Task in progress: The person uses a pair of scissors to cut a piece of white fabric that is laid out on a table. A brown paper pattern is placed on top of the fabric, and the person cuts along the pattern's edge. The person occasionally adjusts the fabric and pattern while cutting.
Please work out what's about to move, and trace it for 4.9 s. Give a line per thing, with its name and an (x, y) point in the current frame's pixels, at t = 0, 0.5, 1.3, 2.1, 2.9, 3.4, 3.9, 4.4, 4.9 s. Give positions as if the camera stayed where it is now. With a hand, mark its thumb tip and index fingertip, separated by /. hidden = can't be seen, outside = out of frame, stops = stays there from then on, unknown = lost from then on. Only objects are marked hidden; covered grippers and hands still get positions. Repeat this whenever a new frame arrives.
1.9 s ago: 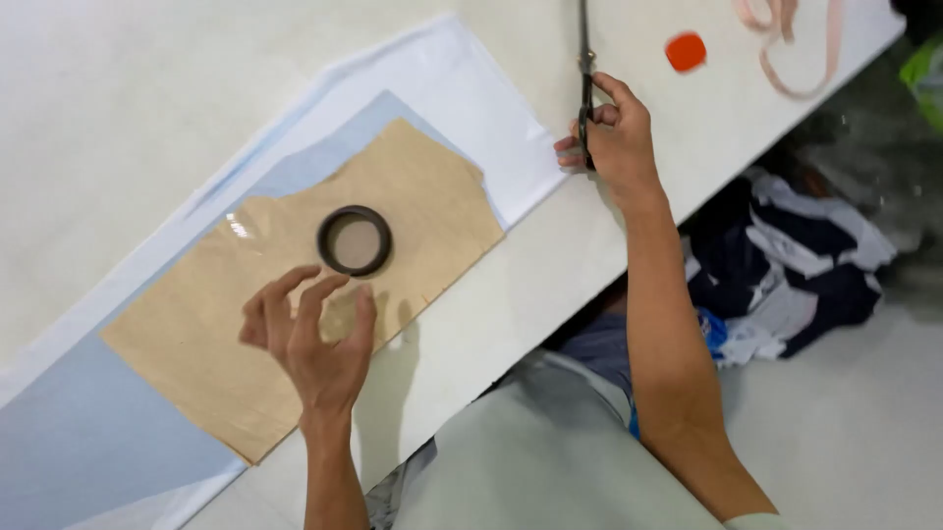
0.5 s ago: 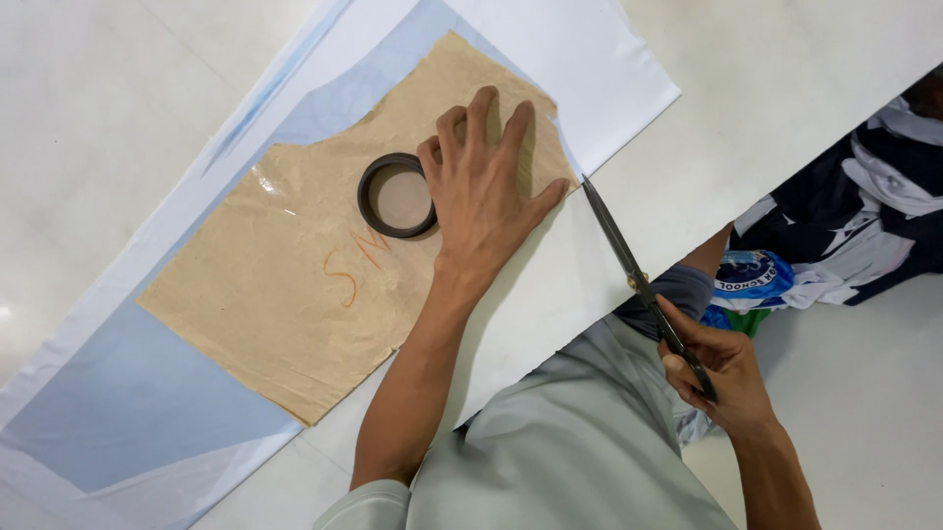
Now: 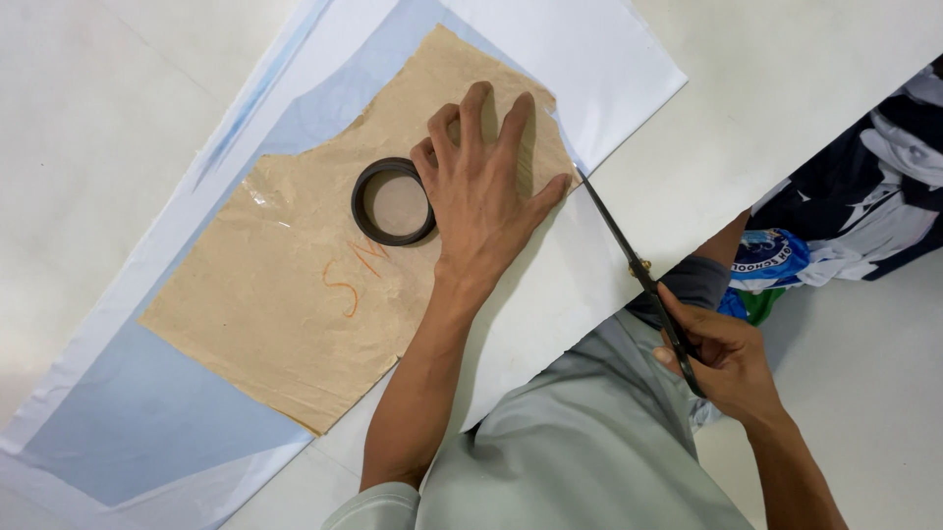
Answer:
black tailor's scissors: (644, 277) (644, 278) (629, 261) (617, 259) (606, 243) (600, 239) (596, 228) (608, 234) (591, 206)
left hand: (566, 180)/(525, 110) (570, 179)/(525, 108) (571, 176)/(533, 107) (577, 175)/(542, 98) (575, 176)/(545, 98) (576, 175)/(547, 97) (576, 174)/(549, 98) (581, 173)/(550, 96) (586, 173)/(553, 94)
right hand: (656, 353)/(664, 287) (650, 358)/(663, 291) (630, 340)/(645, 274) (607, 339)/(631, 271) (590, 320)/(616, 253) (583, 316)/(615, 250) (583, 304)/(612, 242) (605, 309)/(617, 251) (582, 286)/(598, 226)

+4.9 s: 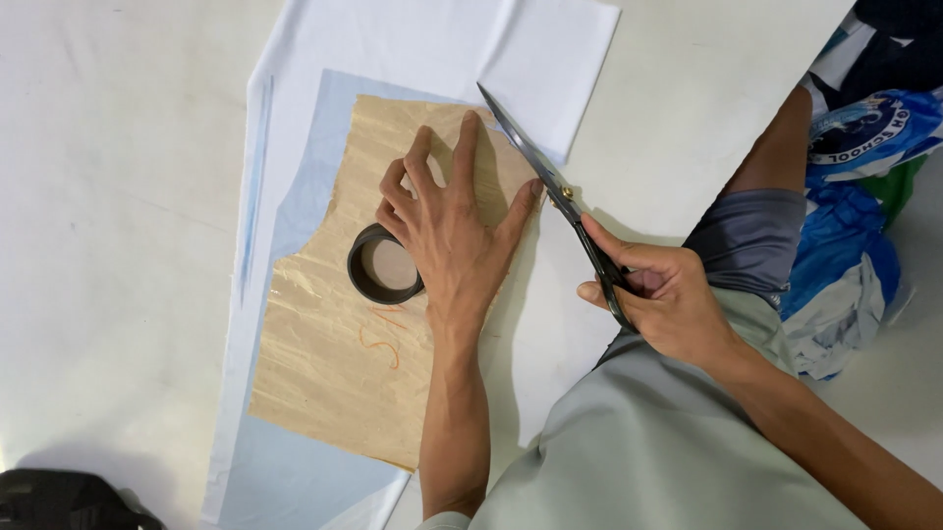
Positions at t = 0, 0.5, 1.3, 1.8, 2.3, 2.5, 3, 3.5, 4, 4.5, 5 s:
black tailor's scissors: (566, 205) (623, 200) (641, 126) (646, 117) (630, 115) (627, 114) (608, 108) (588, 111) (558, 115) (540, 116) (522, 114)
left hand: (540, 181)/(475, 120) (445, 163)/(425, 139) (462, 174)/(413, 148) (467, 182)/(413, 146) (471, 182)/(412, 146) (472, 182)/(410, 146) (474, 179)/(409, 142) (481, 178)/(411, 134) (480, 179)/(398, 138) (484, 179)/(398, 134) (481, 178)/(396, 130)
right hand: (582, 290)/(583, 220) (685, 263)/(653, 206) (731, 179)/(673, 121) (742, 161)/(678, 111) (721, 165)/(661, 108) (715, 168)/(661, 107) (698, 158)/(638, 99) (673, 169)/(618, 103) (640, 176)/(586, 106) (618, 177)/(567, 108) (596, 174)/(552, 106)

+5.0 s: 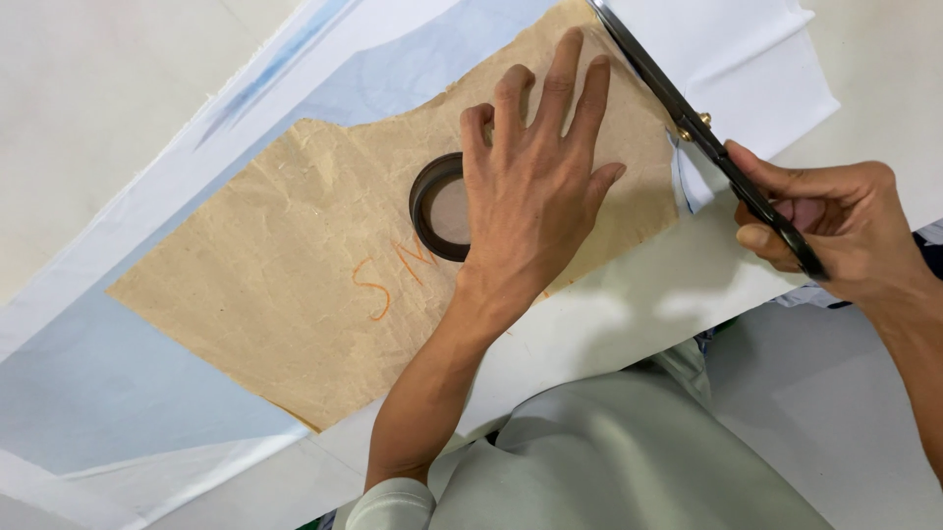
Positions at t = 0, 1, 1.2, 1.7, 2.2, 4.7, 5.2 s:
black tailor's scissors: (700, 132) (672, 100) (671, 99) (660, 69) (630, 26) hidden hidden
left hand: (610, 166)/(597, 61) (608, 159)/(595, 62) (610, 162)/(596, 64) (612, 163)/(595, 63) (614, 164)/(595, 63) (318, 478)/(358, 457) (321, 450)/(360, 455)
right hand: (740, 237)/(732, 145) (703, 205)/(700, 116) (702, 201)/(701, 115) (705, 177)/(687, 83) (676, 132)/(657, 44) unknown

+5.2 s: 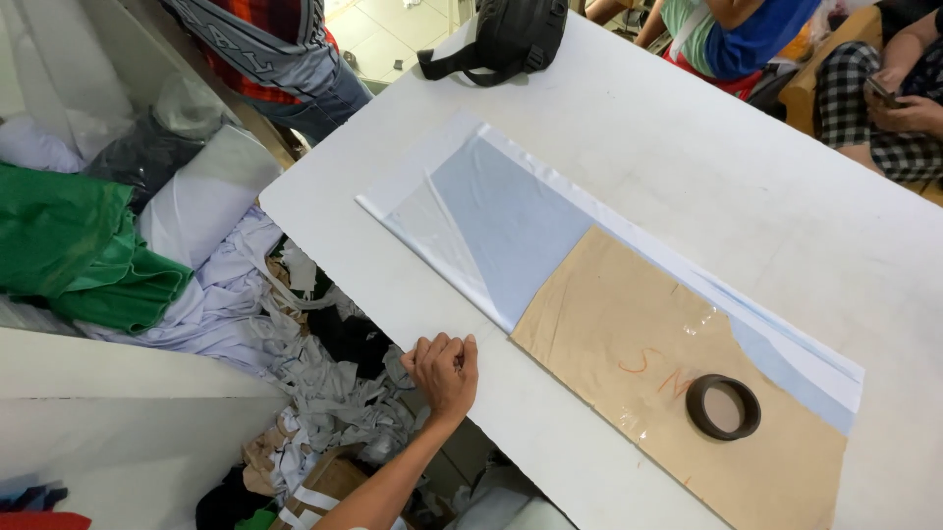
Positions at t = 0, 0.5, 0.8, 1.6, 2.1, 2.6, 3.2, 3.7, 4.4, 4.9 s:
black tailor's scissors: hidden hidden outside outside outside outside outside (940, 507) (933, 502) (913, 490)
left hand: (469, 337)/(464, 368) (467, 341)/(467, 364) (463, 340)/(455, 369) (465, 345)/(461, 369) (466, 347)/(461, 371) (461, 344)/(456, 367) (458, 352)/(456, 381) stops

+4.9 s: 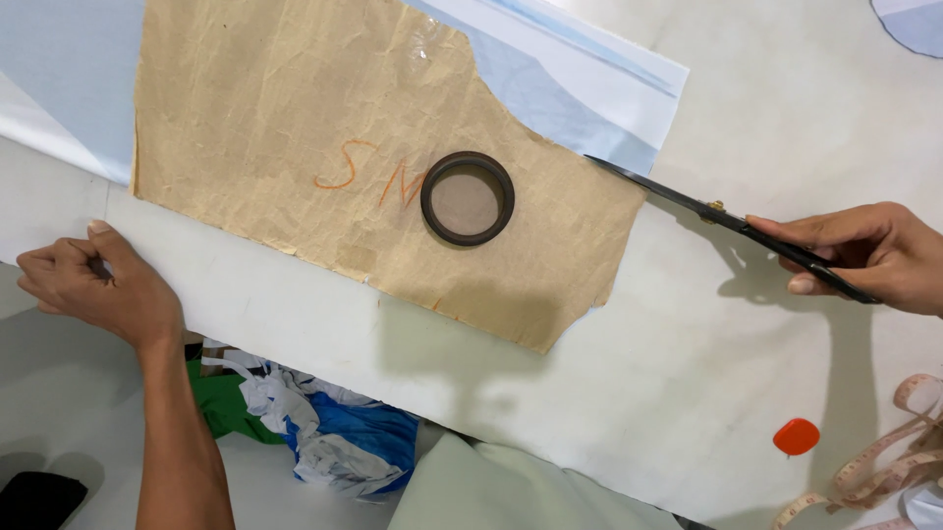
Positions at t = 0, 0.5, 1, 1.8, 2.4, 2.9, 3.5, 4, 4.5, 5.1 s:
black tailor's scissors: (722, 218) (711, 211) (686, 207) (662, 202) (647, 191) (636, 195) (613, 201) (599, 195) (586, 187) (569, 183)
left hand: (91, 229)/(108, 266) (94, 231)/(111, 268) (93, 230)/(110, 270) (89, 227)/(105, 267) (89, 220)/(107, 264) (86, 212)/(97, 252) (446, 109)/(456, 96) (455, 102)/(464, 89) (453, 102)/(455, 81) (454, 104)/(451, 86)
right hand: (792, 289)/(753, 221) (784, 288)/(745, 217) (756, 284)/(718, 214) (718, 287)/(691, 210) (694, 279)/(671, 201) (665, 292)/(654, 207) (627, 296)/(625, 215) (609, 287)/(614, 207) (594, 279)/(597, 202) (568, 270)/(577, 197)

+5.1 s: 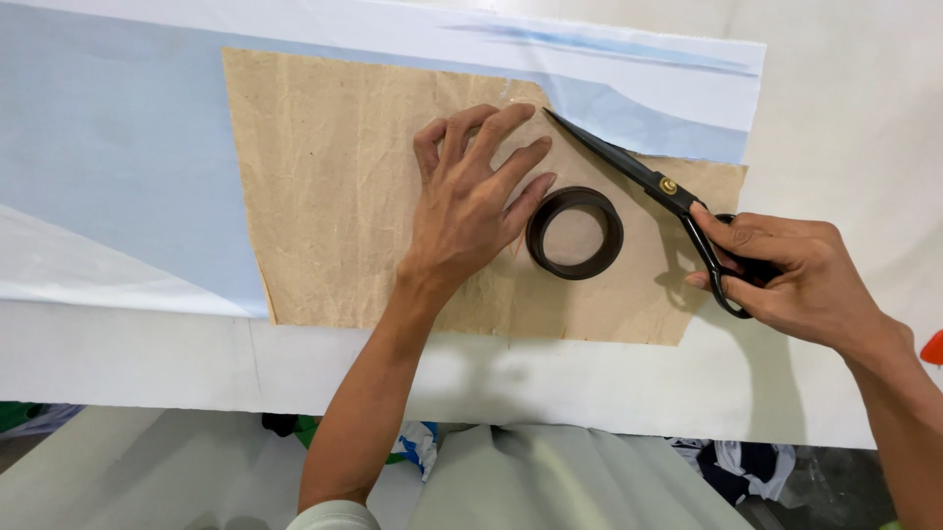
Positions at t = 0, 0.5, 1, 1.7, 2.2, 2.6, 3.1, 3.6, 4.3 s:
black tailor's scissors: (673, 196) (653, 205) (639, 215) (620, 214) (614, 206) (602, 195) (603, 177) (607, 127) hidden
left hand: (549, 165)/(543, 151) (543, 175)/(541, 150) (537, 178)/(544, 148) (534, 178)/(545, 151) (533, 178)/(549, 148) (532, 176)/(545, 149) (533, 176)/(543, 146) (536, 159)/(541, 129) (356, 258)/(361, 261)
right hand: (696, 280)/(690, 210) (679, 291)/(671, 224) (647, 313)/(657, 231) (630, 310)/(632, 233) (618, 305)/(624, 227) (597, 296)/(613, 214) (605, 279)/(622, 199) (616, 232)/(624, 149) unknown

